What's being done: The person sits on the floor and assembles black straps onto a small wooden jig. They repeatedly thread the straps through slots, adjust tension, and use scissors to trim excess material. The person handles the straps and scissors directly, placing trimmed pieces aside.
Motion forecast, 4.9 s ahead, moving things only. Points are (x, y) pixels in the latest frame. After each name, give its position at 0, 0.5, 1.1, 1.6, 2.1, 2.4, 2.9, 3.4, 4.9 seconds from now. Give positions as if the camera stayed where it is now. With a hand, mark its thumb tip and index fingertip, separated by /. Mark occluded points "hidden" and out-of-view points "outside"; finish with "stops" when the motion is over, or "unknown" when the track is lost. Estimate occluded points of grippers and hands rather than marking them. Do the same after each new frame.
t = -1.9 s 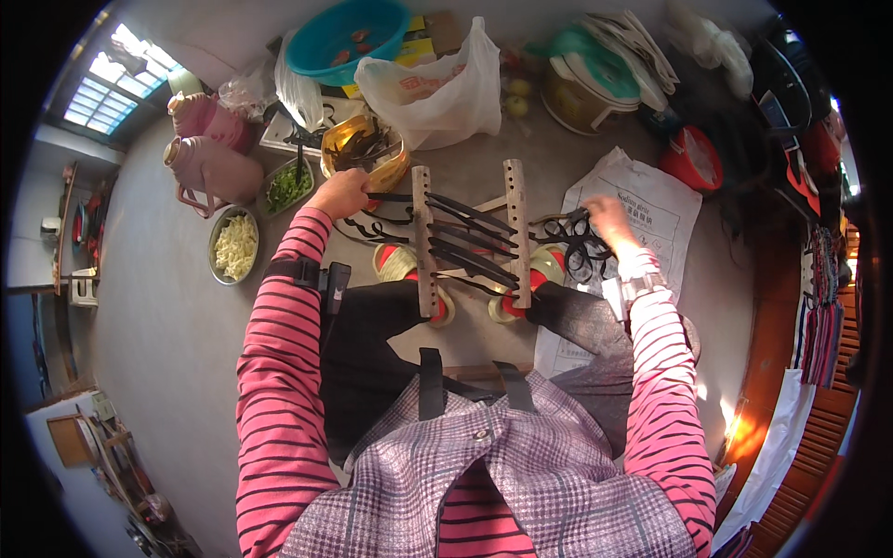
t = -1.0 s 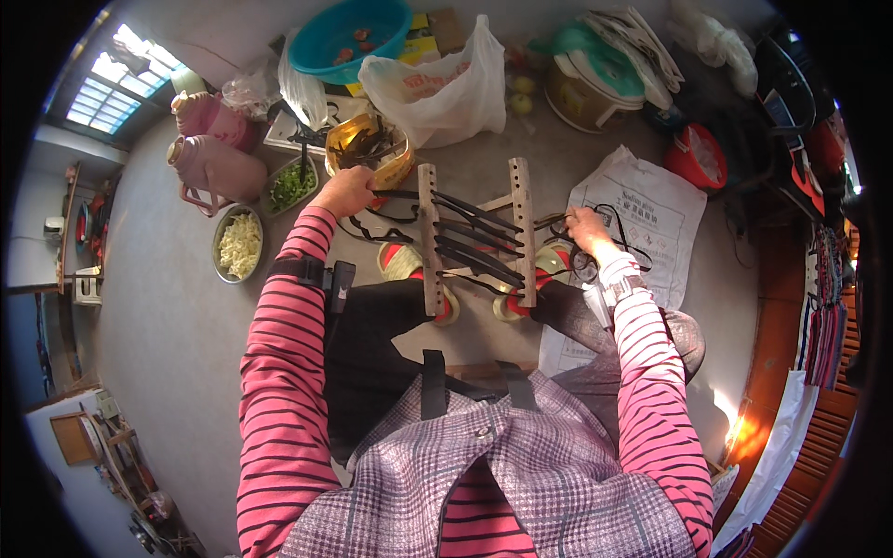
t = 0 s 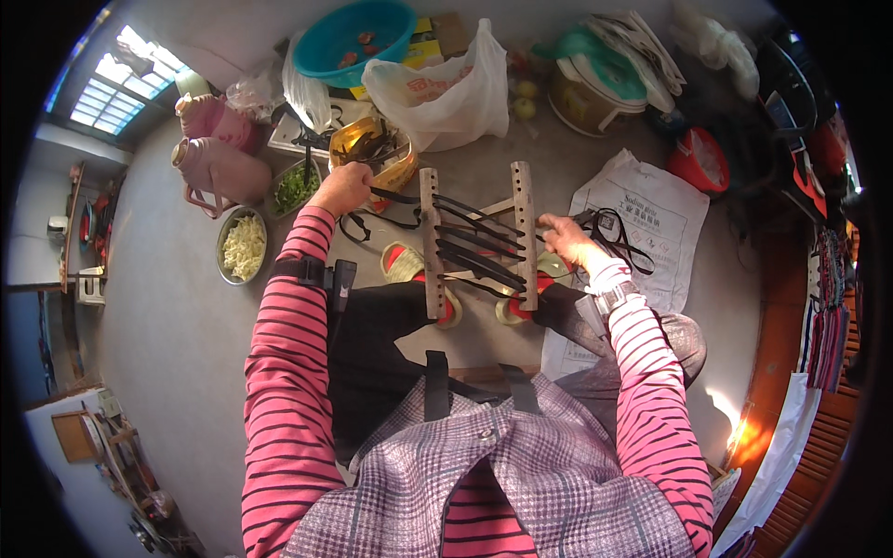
long black strap: (606, 240) (585, 243) (589, 242) (602, 239) (597, 241) (607, 237) (591, 241) (606, 239) (579, 232)
left hand: (363, 186)/(365, 185) (364, 191)/(362, 189) (360, 186)/(362, 183) (359, 188)/(360, 184) (358, 188)/(360, 185) (362, 184)/(364, 179) (360, 187)/(363, 185) (365, 187)/(368, 184) (399, 192)/(392, 198)
right hand: (544, 235)/(534, 226) (586, 224)/(588, 226) (574, 226)/(567, 210) (555, 232)/(553, 234) (644, 211)/(646, 204) (546, 238)/(535, 227) (618, 225)/(620, 224) (553, 235)/(543, 220) (605, 234)/(606, 233)

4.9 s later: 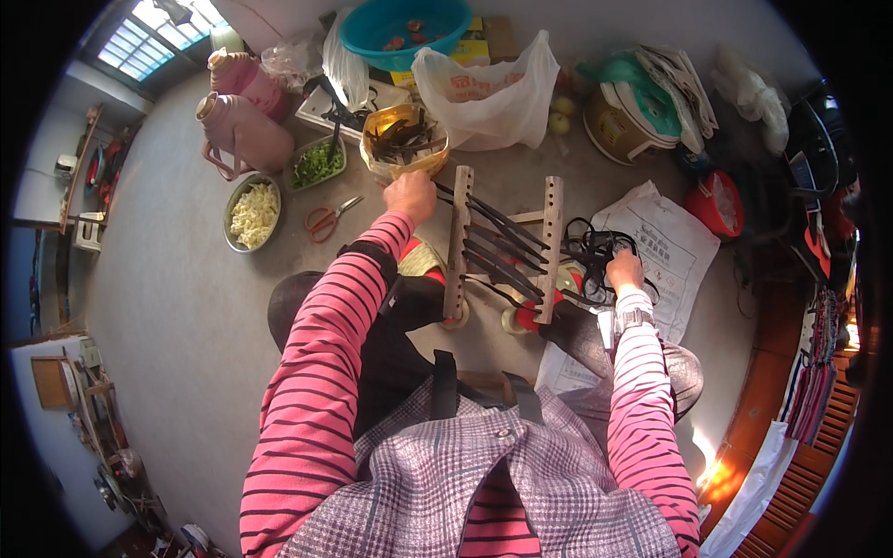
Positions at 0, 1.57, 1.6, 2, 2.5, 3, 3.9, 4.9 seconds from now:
long black strap: (597, 254) (613, 257) stops
left hand: (428, 185)/(419, 190) (445, 193)/(447, 189) (446, 193)/(448, 189) (457, 191)/(449, 195) (461, 193)/(446, 199) (462, 192)/(448, 198) (462, 214)/(449, 213) (471, 271)/(452, 271)
right hand: (619, 260)/(621, 259) (567, 255)/(571, 259) (569, 254)/(574, 258) (572, 257)/(577, 259) (561, 255)/(554, 253) (559, 252)/(569, 259) (539, 260)/(552, 256) (541, 266)/(556, 258)

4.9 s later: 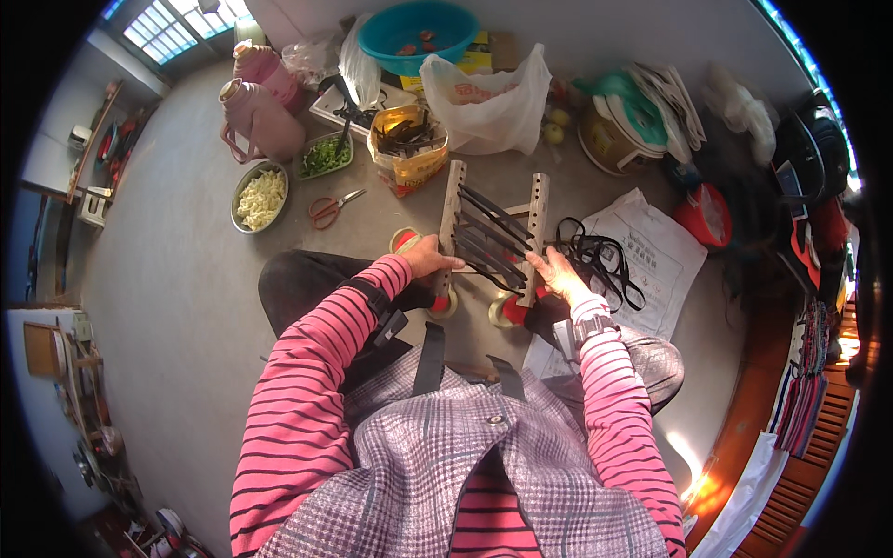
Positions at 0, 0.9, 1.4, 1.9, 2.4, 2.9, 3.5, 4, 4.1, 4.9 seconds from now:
left hand: (461, 258)/(444, 259) (448, 281)/(440, 272) (448, 282)/(440, 270) (448, 266)/(444, 260) (441, 226)/(445, 229) (444, 225)/(446, 225) (454, 225)/(440, 237) (453, 224)/(441, 234) (453, 224)/(440, 234) (449, 271)/(444, 259)
right hand: (527, 257)/(543, 255) (518, 284)/(535, 281) (520, 298)/(534, 292) (533, 279)/(542, 280) (531, 265)/(546, 272) (532, 266)/(540, 271) (532, 255)/(540, 264) (533, 254)/(538, 260) (532, 254)/(536, 260) (535, 299)/(537, 304)

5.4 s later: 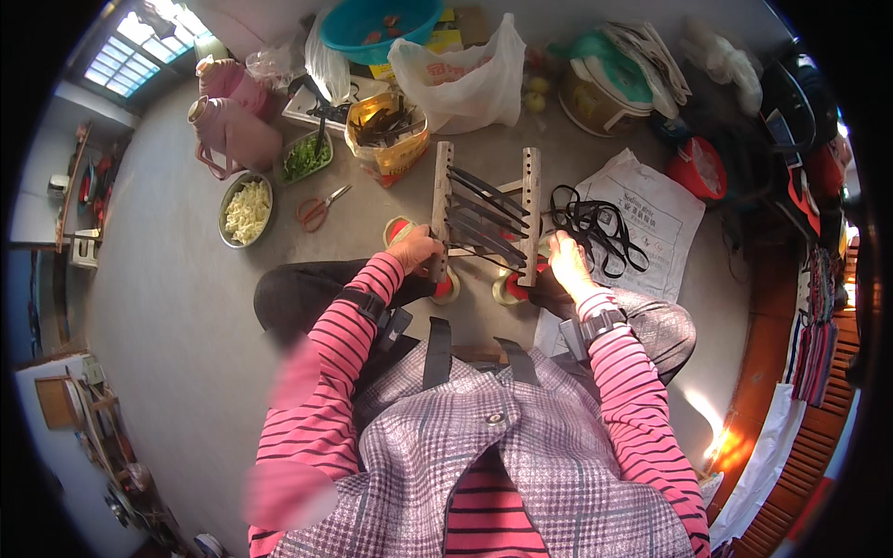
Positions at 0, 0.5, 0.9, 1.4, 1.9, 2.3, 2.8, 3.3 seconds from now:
left hand: (446, 245)/(439, 241) (440, 225)/(434, 238) (440, 220)/(435, 234) (442, 225)/(435, 234) (442, 196)/(426, 184) (448, 206)/(431, 177) (453, 215)/(441, 180) (455, 229)/(444, 190)
right hand: (550, 241)/(553, 246) (531, 236)/(535, 244) (530, 232)/(533, 244) (526, 237)/(533, 246) (537, 219)/(548, 222) (533, 221)/(538, 233) (541, 225)/(546, 233) (544, 218)/(553, 226)

